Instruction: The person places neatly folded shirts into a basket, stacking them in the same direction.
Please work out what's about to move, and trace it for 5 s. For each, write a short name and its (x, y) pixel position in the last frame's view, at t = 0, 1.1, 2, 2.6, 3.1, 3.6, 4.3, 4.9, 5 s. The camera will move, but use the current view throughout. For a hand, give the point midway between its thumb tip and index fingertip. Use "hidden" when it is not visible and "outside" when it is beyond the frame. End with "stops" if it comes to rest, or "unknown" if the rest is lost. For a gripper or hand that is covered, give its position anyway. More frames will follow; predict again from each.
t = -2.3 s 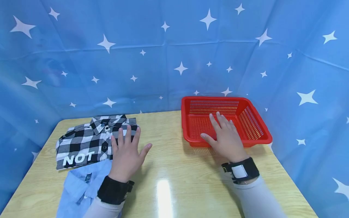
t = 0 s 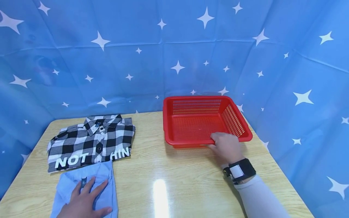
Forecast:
red plastic basket: (205, 121) (173, 120) (167, 120) stops
folded light blue shirt: (85, 193) (85, 193) (86, 192) (91, 192) (113, 191) (145, 185) (171, 180) (174, 177) (174, 177)
left hand: (110, 196) (112, 197) (97, 196) (103, 198) (127, 194) (158, 189) (182, 178) (184, 174) (184, 174)
right hand: (208, 144) (177, 142) (172, 141) (192, 137) (190, 137) (189, 137) (187, 135) stops

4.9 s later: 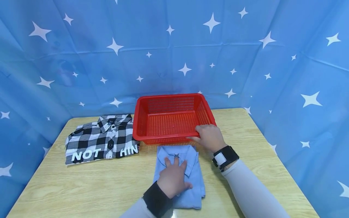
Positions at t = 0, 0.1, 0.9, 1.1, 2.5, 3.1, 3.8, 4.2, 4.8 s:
folded light blue shirt: (179, 174) (179, 175) (179, 175) (179, 175) (180, 172) (176, 114) (173, 119) stops
left hand: (189, 173) (189, 173) (155, 162) (156, 165) (162, 164) (160, 110) (160, 115) (162, 115) (167, 135)
right hand: (192, 136) (191, 136) (202, 160) (203, 160) (199, 162) (193, 108) (186, 110) (186, 114) (182, 134)

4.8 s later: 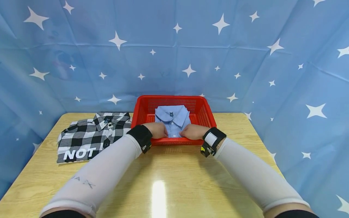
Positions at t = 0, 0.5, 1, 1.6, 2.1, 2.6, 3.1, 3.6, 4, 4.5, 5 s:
folded black-and-white checked shirt: (97, 137) (97, 137) (97, 137) (97, 138) (97, 142) (96, 160) (102, 183) (129, 188) (155, 185) (176, 182) (176, 182)
left hand: (167, 138) (158, 119) (116, 123) (117, 132) (117, 137) (114, 155) (121, 179) (145, 185) (169, 184) (188, 177) (167, 165)
right hand: (183, 138) (183, 133) (189, 140) (193, 143) (193, 143) (193, 143) (192, 142) (192, 142) (192, 142) (192, 141) (196, 142)

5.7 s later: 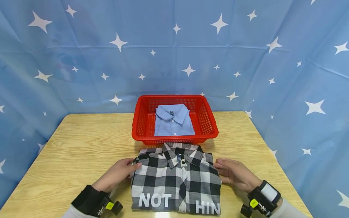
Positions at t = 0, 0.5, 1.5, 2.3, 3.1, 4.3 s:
folded black-and-white checked shirt: (176, 179) (177, 179) (182, 159) (177, 113) (176, 120) (176, 121)
left hand: (141, 162) (144, 170) (141, 147) (149, 104) (150, 110) (170, 118)
right hand: (214, 160) (206, 168) (222, 149) (202, 99) (195, 106) (182, 116)

